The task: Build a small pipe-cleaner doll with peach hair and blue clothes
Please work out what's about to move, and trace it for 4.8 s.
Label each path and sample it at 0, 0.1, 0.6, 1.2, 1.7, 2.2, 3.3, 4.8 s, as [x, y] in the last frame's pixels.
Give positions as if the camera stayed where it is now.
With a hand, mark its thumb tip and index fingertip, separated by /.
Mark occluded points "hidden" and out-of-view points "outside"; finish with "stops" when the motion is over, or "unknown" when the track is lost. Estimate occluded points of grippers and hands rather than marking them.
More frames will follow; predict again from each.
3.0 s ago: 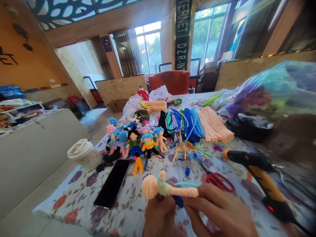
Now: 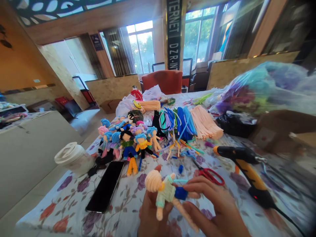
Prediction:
peach pipe-cleaner doll with pale green top and blue shorts: [168, 192] [169, 193] [165, 184] [168, 175] [164, 181] [164, 183] [160, 184] [160, 185]
left hand: [169, 199]/[155, 174] [174, 201]/[156, 173] [167, 189]/[165, 171] [172, 186]/[172, 180] [171, 187]/[175, 187] [175, 190]/[178, 185] [171, 192]/[176, 197] [174, 191]/[182, 197]
right hand: [189, 199]/[185, 191] [187, 197]/[184, 193] [194, 199]/[189, 189] [181, 185]/[180, 182] [183, 198]/[180, 196] [185, 200]/[179, 195] [181, 202]/[183, 198] [177, 199]/[177, 200]

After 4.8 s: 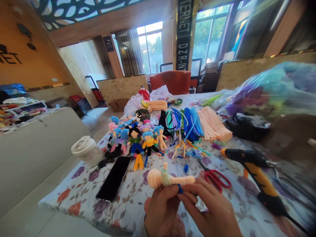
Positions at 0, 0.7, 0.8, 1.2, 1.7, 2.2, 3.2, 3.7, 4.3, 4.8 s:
peach pipe-cleaner doll with pale green top and blue shorts: [166, 178] [167, 175] [168, 175] [176, 175] [177, 173] [180, 173] [186, 177] [180, 172] [176, 174] [172, 169]
left hand: [180, 185]/[187, 191] [179, 181]/[184, 178] [178, 180]/[180, 178] [178, 181]/[182, 183] [187, 186]/[184, 178] [184, 183]/[183, 177] [190, 189]/[188, 184] [184, 185]/[181, 176] [177, 177]/[175, 171] [176, 170]/[175, 169]
right hand: [183, 192]/[182, 194] [185, 191]/[183, 191] [191, 193]/[192, 187] [191, 182]/[187, 189] [190, 187]/[187, 187] [193, 186]/[190, 188] [189, 188]/[193, 192] [190, 182]/[187, 190] [186, 184]/[182, 190] [188, 180]/[185, 177]

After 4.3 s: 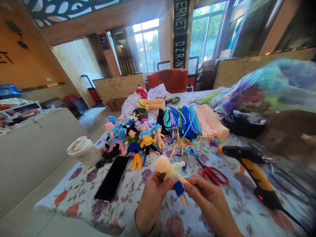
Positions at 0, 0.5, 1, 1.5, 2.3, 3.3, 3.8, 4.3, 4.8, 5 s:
peach pipe-cleaner doll with pale green top and blue shorts: [174, 173] [170, 168] [165, 163] [165, 163] [186, 182] [176, 185] [187, 187] [197, 186] [201, 185] [203, 186]
red-handled scissors: [209, 173] [209, 173] [209, 173] [209, 173] hidden [209, 172] [231, 202] [221, 206] [223, 206] [224, 206]
left hand: [175, 176]/[173, 170] [174, 169]/[173, 167] [166, 162]/[165, 162] [166, 163]/[167, 167] unknown
right hand: [184, 183]/[180, 188] [186, 179]/[183, 176] [219, 174]/[223, 193] [200, 173]/[202, 191] [196, 160]/[196, 170] [212, 175]/[212, 172] [234, 212]/[223, 191] [234, 210]/[220, 196] [237, 211]/[220, 196] [238, 212]/[224, 201]

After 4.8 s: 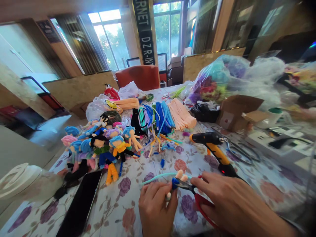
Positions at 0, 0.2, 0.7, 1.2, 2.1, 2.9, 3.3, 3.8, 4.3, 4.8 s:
peach pipe-cleaner doll with pale green top and blue shorts: [176, 184] [177, 184] [182, 185] [197, 189] [200, 191] [196, 188] [197, 187] [197, 189] [200, 190] [190, 193]
red-handled scissors: [197, 196] [198, 196] [204, 197] [219, 203] [218, 206] [222, 206] [219, 204] [218, 206] [219, 205] [227, 210]
left hand: [172, 187]/[175, 189] [174, 187]/[177, 189] [178, 187]/[182, 189] [192, 189]/[197, 192] [194, 190]/[200, 194] [190, 188]/[196, 191] [192, 190]/[198, 193] [192, 191]/[198, 193] [194, 192]/[200, 194] [189, 191]/[190, 192]
right hand: [207, 197]/[193, 188] [209, 197]/[197, 191] [212, 198]/[202, 193] [228, 202]/[214, 198] [220, 209]/[209, 198] [231, 212]/[225, 207] [226, 208]/[216, 198] [221, 209]/[211, 198] [221, 206]/[213, 201] [236, 213]/[227, 210]

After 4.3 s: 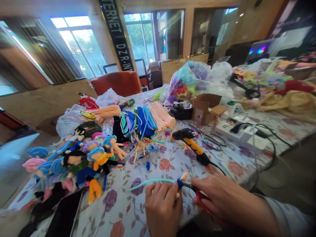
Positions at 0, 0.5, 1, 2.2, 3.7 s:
peach pipe-cleaner doll with pale green top and blue shorts: [180, 184] [173, 189] [172, 191] [174, 191] [175, 190]
red-handled scissors: [198, 194] [204, 196] [199, 195] [198, 195] [200, 194]
left hand: [176, 187]/[181, 188] [171, 188]/[173, 188] [173, 189]/[173, 190] [173, 193]/[174, 192] [172, 192]/[175, 191]
right hand: [200, 194]/[194, 191] [210, 196]/[203, 196] [206, 193]/[192, 190] [204, 192]/[198, 196] [204, 190]/[199, 193]

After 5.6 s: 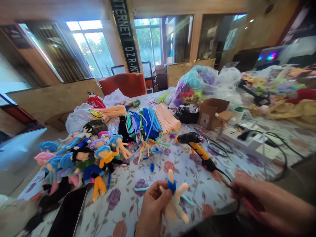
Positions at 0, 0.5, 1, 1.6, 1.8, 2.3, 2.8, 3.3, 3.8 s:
peach pipe-cleaner doll with pale green top and blue shorts: [174, 196] [176, 202] [180, 204] [175, 201] [165, 197] [168, 196] [163, 181] [152, 183] [147, 183]
red-handled scissors: hidden [213, 187] [206, 183] [209, 171] [204, 175] [193, 184] [193, 183] [182, 196] [179, 169]
left hand: [171, 190]/[169, 188] [172, 196]/[171, 193] [176, 198]/[174, 195] [173, 194]/[170, 192] [163, 195]/[160, 192] [166, 200]/[172, 207] [150, 199]/[144, 181] [160, 195]/[154, 181] [158, 202]/[149, 184]

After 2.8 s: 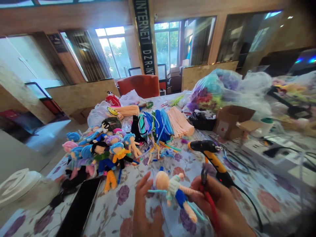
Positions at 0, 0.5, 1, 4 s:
peach pipe-cleaner doll with pale green top and blue shorts: [174, 186] [163, 185] [157, 184] [142, 180]
red-handled scissors: [207, 194] [195, 205] [191, 175] [187, 178]
left hand: [159, 201]/[155, 182] [171, 199]/[164, 183] [168, 206]/[160, 186] [142, 195]/[140, 177]
right hand: [188, 190]/[192, 193] [180, 195]/[181, 195] [187, 178]/[188, 171] unknown

